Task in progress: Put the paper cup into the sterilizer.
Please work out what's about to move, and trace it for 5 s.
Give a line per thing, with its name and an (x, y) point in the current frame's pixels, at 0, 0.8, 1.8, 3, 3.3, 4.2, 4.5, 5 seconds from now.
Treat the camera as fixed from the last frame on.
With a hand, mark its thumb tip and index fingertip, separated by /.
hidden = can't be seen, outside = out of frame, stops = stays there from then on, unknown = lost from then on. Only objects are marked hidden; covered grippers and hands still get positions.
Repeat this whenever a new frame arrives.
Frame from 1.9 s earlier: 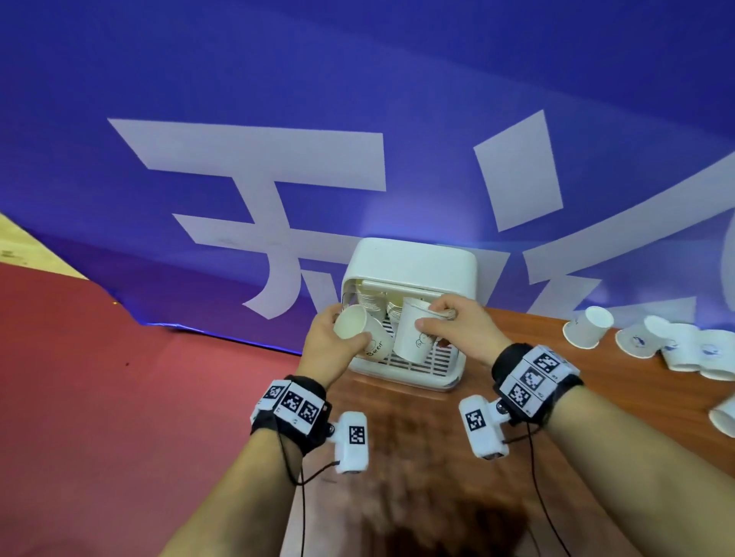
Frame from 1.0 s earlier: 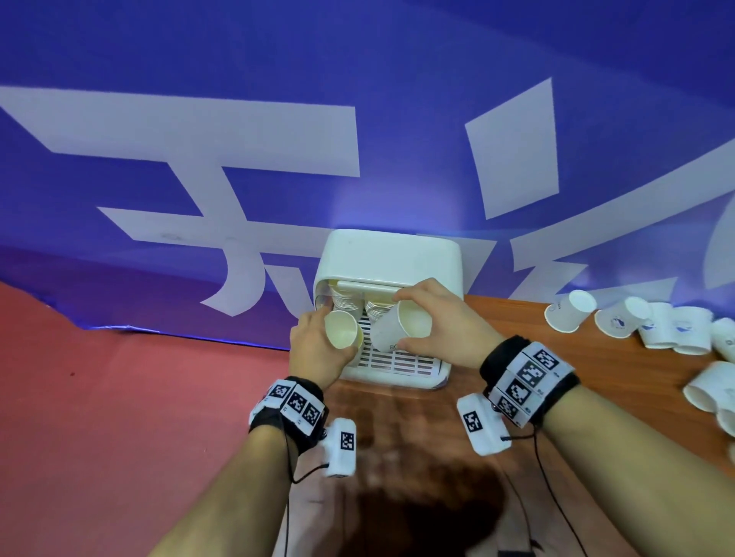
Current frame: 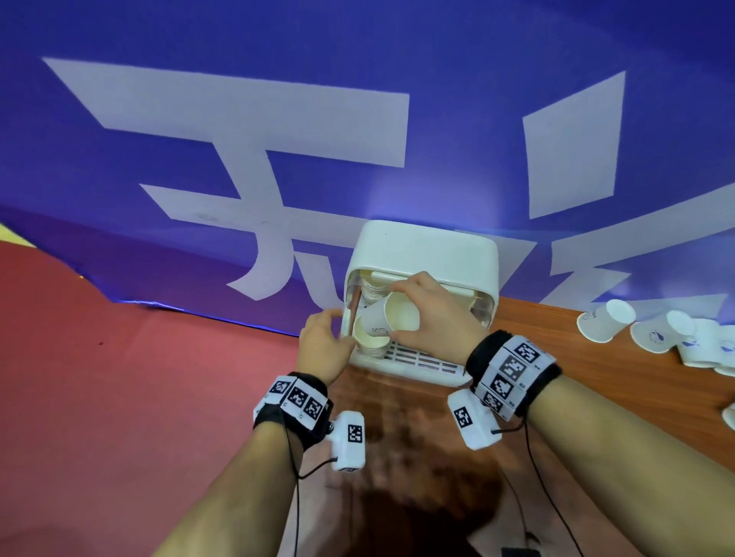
white paper cup with small line drawing: (389, 315) (370, 329) (378, 330) stops
white paper cup with HELLO smiley: (605, 320) (605, 320) (605, 320) (605, 320) (612, 322) (599, 334) (594, 336) (603, 336)
white paper cup with blue logo: (661, 331) (661, 331) (661, 331) (661, 331) (660, 331) (638, 332) (632, 334) (646, 325)
left hand: (351, 339)/(341, 313) (315, 340)/(314, 320) (390, 336)/(390, 310) (675, 352)/(668, 325) (650, 335)/(646, 313) (618, 346)/(619, 322) (622, 343)/(593, 319) (623, 333)/(598, 331)
right hand: (390, 334)/(389, 286) (368, 346)/(359, 306) (445, 338)/(439, 298) outside (722, 342)/(707, 318) (687, 342)/(668, 310) (681, 346)/(659, 315) (709, 336)/(712, 311)

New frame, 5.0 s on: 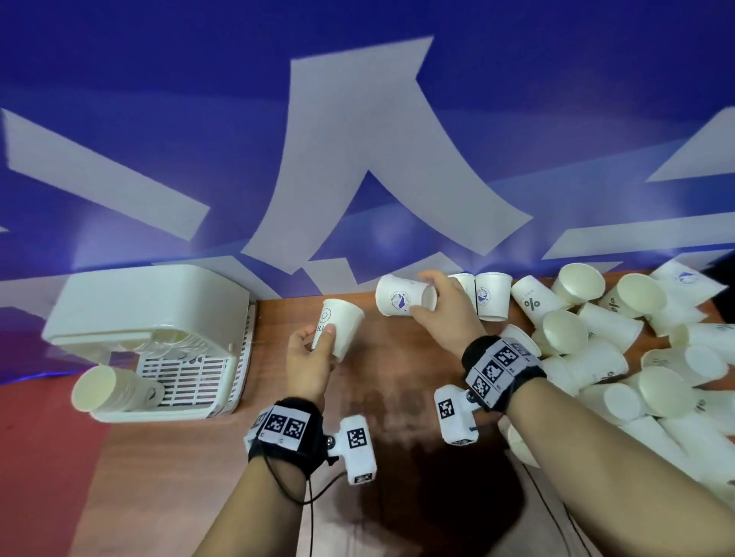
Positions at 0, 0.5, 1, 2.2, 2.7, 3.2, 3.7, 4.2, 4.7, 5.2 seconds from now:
white paper cup with HELLO smiley: (338, 327) (309, 339) (192, 380) (26, 403) (73, 392) (70, 397) (29, 413) hidden hidden hidden
white paper cup with blue logo: (404, 295) (361, 307) (238, 355) (67, 395) (57, 387) (32, 388) (13, 405) (35, 406) (41, 403) (43, 389)
left hand: (329, 327)/(319, 327) (278, 344)/(270, 325) (174, 390)/(157, 353) (47, 419)/(23, 378) (102, 407)/(83, 364) (101, 408)/(85, 366) (58, 431)/(54, 398) (51, 429)/(40, 410) (73, 418)/(79, 391) (81, 406)/(88, 375)
right hand: (412, 306)/(418, 277) (360, 339)/(373, 295) (215, 387)/(235, 334) (61, 405)/(60, 359) (58, 400)/(66, 349) (47, 403)/(56, 347) (36, 418)/(38, 371) (63, 416)/(65, 365) (76, 401)/(95, 364) (96, 385)/(110, 371)

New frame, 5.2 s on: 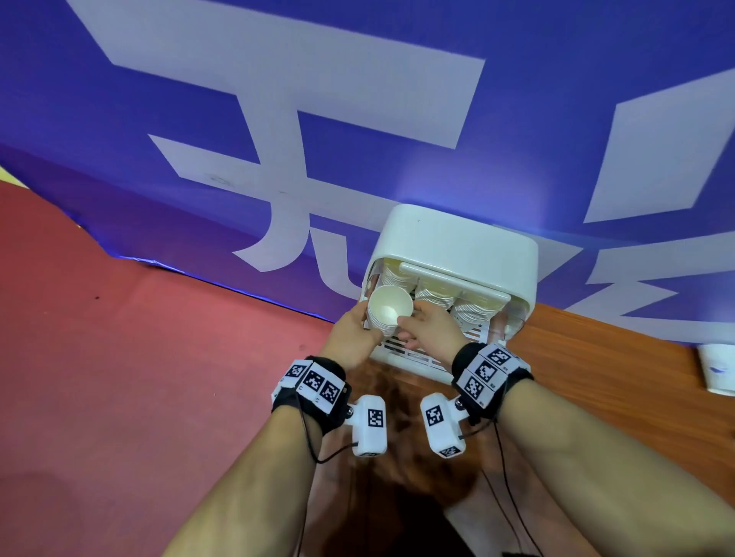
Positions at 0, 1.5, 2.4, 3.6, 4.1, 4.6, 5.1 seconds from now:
white paper cup with cartoon drawing: outside outside outside outside outside (619, 470) (460, 382)
white paper cup with faint print: hidden outside outside outside outside outside (562, 407)
left hand: (385, 334)/(385, 305) outside outside outside outside (664, 472)/(653, 453) (486, 404)/(461, 361)
right hand: (400, 319)/(400, 308) outside outside outside outside (715, 497)/(701, 407) (532, 402)/(545, 342)

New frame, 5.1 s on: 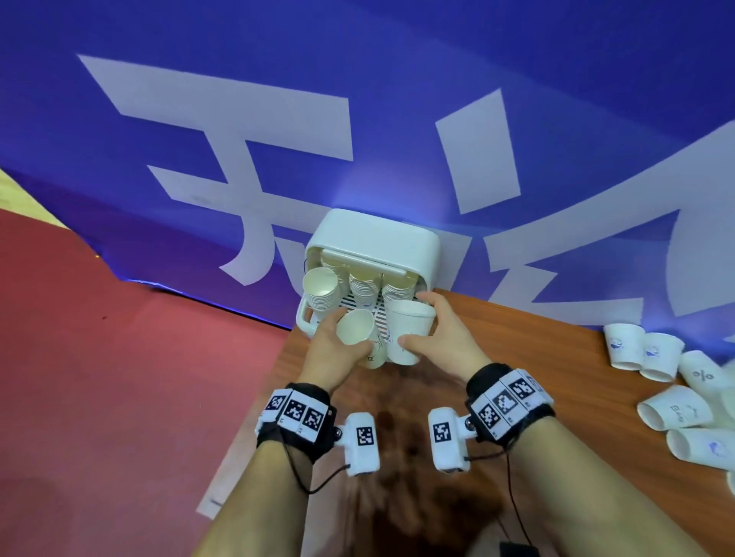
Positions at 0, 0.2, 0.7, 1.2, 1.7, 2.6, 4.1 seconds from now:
white paper cup with cartoon drawing: (361, 335) (348, 318) (357, 311) (359, 317) (350, 315) hidden hidden
white paper cup with faint print: (408, 331) (410, 318) (398, 309) (395, 310) (367, 306) (348, 317) (356, 321)
left hand: (370, 344)/(355, 314) (366, 334)/(341, 303) (368, 324)/(351, 298) (368, 333)/(350, 302) (343, 334)/(339, 309) (307, 327)/(309, 310) (559, 380)/(563, 357)
right hand: (400, 338)/(415, 296) (401, 334)/(414, 291) (397, 325)/(406, 292) (393, 326)/(402, 285) (364, 323)/(373, 285) (345, 335)/(350, 302) (621, 395)/(618, 374)

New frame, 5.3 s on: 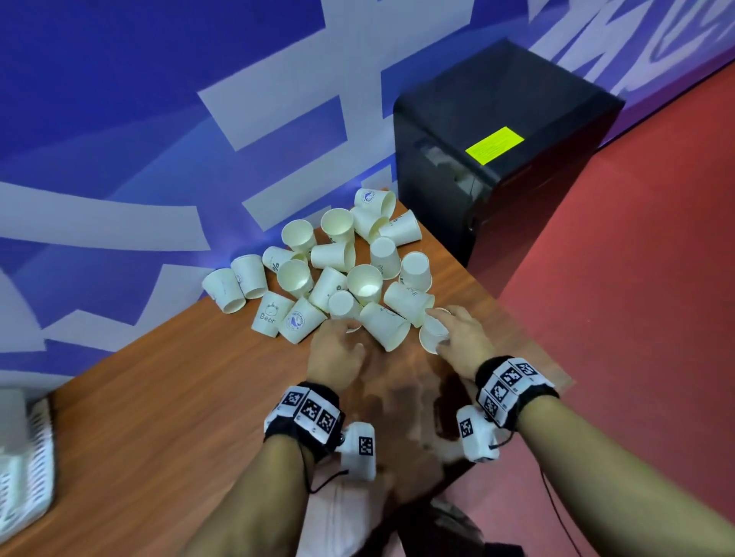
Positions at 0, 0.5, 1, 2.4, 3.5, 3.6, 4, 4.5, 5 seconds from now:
white paper cup: (385, 326) (391, 332) (393, 341) (97, 448) outside outside outside outside outside
white paper cup with HELLO smiley: (435, 332) (456, 326) (479, 314) (94, 431) outside outside outside outside outside
left hand: (360, 347)/(358, 326) (381, 336)/(389, 309) (385, 355)/(397, 320) (102, 459)/(51, 437) outside outside outside outside outside
right hand: (444, 346)/(430, 312) (461, 322)/(461, 296) (490, 321)/(500, 313) (131, 427)/(116, 379) outside outside outside outside outside

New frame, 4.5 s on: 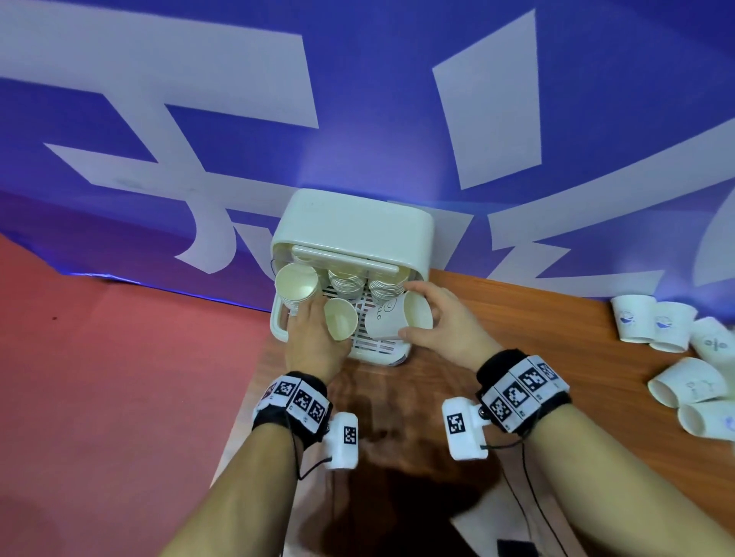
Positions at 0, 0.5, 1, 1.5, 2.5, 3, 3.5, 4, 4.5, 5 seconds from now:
white paper cup with HELLO smiley: (399, 316) (399, 315) (358, 317) (341, 314) (340, 315) (332, 313) (332, 313) (332, 313) (332, 313) hidden
left hand: (351, 338)/(325, 298) (352, 335)/(325, 310) (329, 345)/(313, 315) (301, 350)/(288, 324) (299, 352)/(291, 330) (400, 356)/(392, 329) (677, 435)/(670, 403) outside outside outside
right hand: (397, 334)/(398, 284) (402, 339)/(402, 286) (356, 339)/(361, 288) (331, 334)/(334, 286) (330, 336)/(341, 308) (445, 343)/(444, 322) outside outside outside outside

